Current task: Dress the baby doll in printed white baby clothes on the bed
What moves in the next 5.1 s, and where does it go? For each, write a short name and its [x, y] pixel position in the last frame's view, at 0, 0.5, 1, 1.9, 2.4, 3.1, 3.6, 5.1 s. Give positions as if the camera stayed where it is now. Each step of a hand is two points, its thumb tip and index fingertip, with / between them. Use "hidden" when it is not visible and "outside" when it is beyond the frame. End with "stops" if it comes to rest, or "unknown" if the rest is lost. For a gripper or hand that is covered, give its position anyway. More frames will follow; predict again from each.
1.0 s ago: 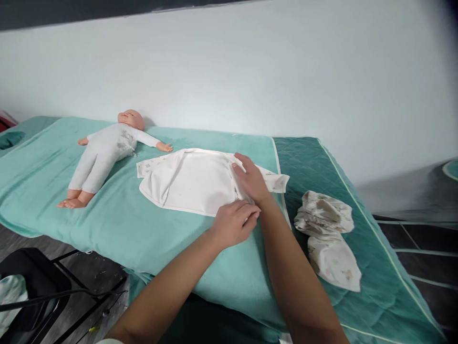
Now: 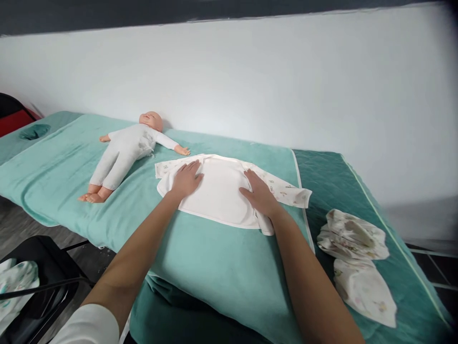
baby doll: [132, 144] [132, 144] [132, 144] [133, 143] [188, 147] [225, 169] [225, 174] [238, 173]
printed white baby shirt: [220, 191] [222, 191] [217, 191] [217, 191] [217, 191] [217, 191] [178, 182] [199, 191]
left hand: [201, 175]/[201, 164] [195, 171]/[200, 160] [141, 186]/[146, 174] [117, 146]/[125, 153] [164, 154]/[173, 156] [206, 176]/[208, 178] [198, 171]/[201, 173] [178, 160]/[178, 165]
right hand: [241, 189]/[243, 172] [255, 191]/[249, 170] [186, 178]/[184, 165] unknown

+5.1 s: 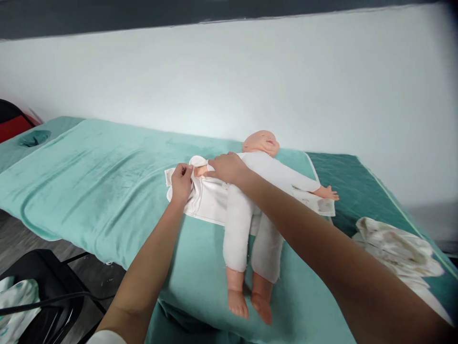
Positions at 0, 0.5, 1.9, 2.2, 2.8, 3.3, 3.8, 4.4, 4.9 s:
baby doll: [256, 180] [256, 179] [240, 179] [243, 184] [243, 182] [238, 186] [236, 188] [233, 187] [230, 178]
printed white baby shirt: [213, 199] [212, 200] [262, 214] [262, 214] [223, 193] [255, 215] [256, 213] [252, 205] [253, 202]
left hand: [191, 167]/[191, 172] [198, 171]/[196, 168] [229, 155]/[226, 160] [263, 167]/[260, 175] [249, 159]/[248, 161] [291, 171]/[288, 161] [277, 174]/[282, 170] [267, 166]/[274, 164] [265, 173]/[269, 172]
right hand: [204, 174]/[213, 170] [208, 167]/[211, 162] [263, 175]/[265, 160] [259, 177]/[262, 162] [260, 178]/[262, 161] [259, 179]/[259, 163] [288, 198]/[269, 181] [295, 179]/[293, 184] unknown

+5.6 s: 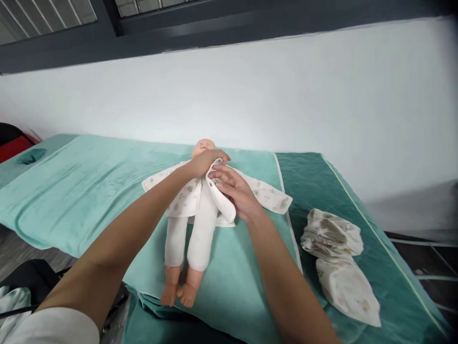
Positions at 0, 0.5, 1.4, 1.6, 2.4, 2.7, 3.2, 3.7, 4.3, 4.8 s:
printed white baby shirt: [218, 197] [198, 190] [201, 188] [203, 188] [209, 185] [207, 185] [203, 187] [207, 186] [202, 189] [202, 190]
left hand: [217, 166]/[224, 165] [174, 175]/[181, 169] [145, 180]/[150, 172] [143, 180]/[147, 173] [140, 176]/[141, 172] [138, 176]/[139, 172] [171, 190]/[175, 188] [172, 220]/[172, 204] [165, 222]/[166, 211] [176, 185]/[185, 185]
right hand: [217, 182]/[213, 168] [221, 178]/[218, 175] [223, 228]/[222, 220] [226, 226]/[225, 219] [237, 221]/[238, 209] [242, 197]/[235, 194] [242, 178]/[231, 176] [256, 172]/[245, 167] [231, 184]/[226, 178] [222, 186]/[218, 183]

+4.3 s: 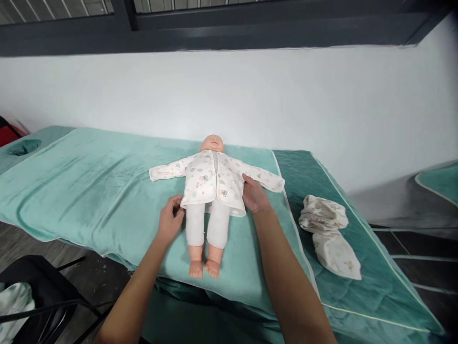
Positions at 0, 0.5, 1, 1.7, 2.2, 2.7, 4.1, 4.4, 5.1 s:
printed white baby shirt: [214, 179] [213, 180] [214, 173] [216, 173] [216, 173] [215, 172] [234, 177] [236, 176] [238, 181]
left hand: [180, 208]/[182, 199] [191, 174]/[197, 175] [197, 165]/[202, 165] [153, 165]/[158, 158] [148, 165]/[149, 162] [164, 169]/[163, 163] unknown
right hand: [241, 175]/[236, 169] [232, 177]/[227, 174] [233, 171]/[228, 168] [270, 171]/[268, 166] [283, 178]/[296, 174] [260, 181]/[268, 173] [252, 188]/[252, 193] [241, 195]/[263, 186] [246, 207]/[256, 193]

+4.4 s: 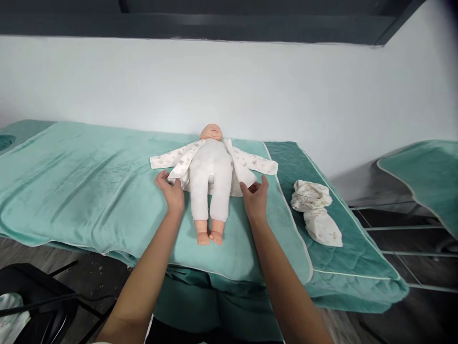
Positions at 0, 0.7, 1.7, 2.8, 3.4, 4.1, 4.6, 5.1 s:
printed white baby shirt: [235, 165] [241, 168] [194, 208] stops
printed white baby pants: [315, 211] [315, 211] [317, 219] [222, 341] [213, 263] [216, 223] [215, 223] [219, 227]
right hand: [241, 183]/[260, 174] [246, 194]/[254, 181] [305, 208]/[307, 202] unknown

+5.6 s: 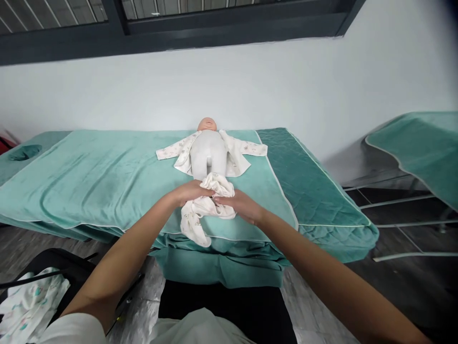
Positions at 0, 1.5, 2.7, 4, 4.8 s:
printed white baby pants: [206, 204] [214, 201] [216, 182] [215, 167] [213, 170]
left hand: [218, 191]/[217, 193] [225, 198]/[229, 182] [223, 168]/[220, 165] [216, 149]/[215, 152] [208, 152]/[204, 156]
right hand: [215, 198]/[210, 191] [231, 185]/[231, 184] unknown

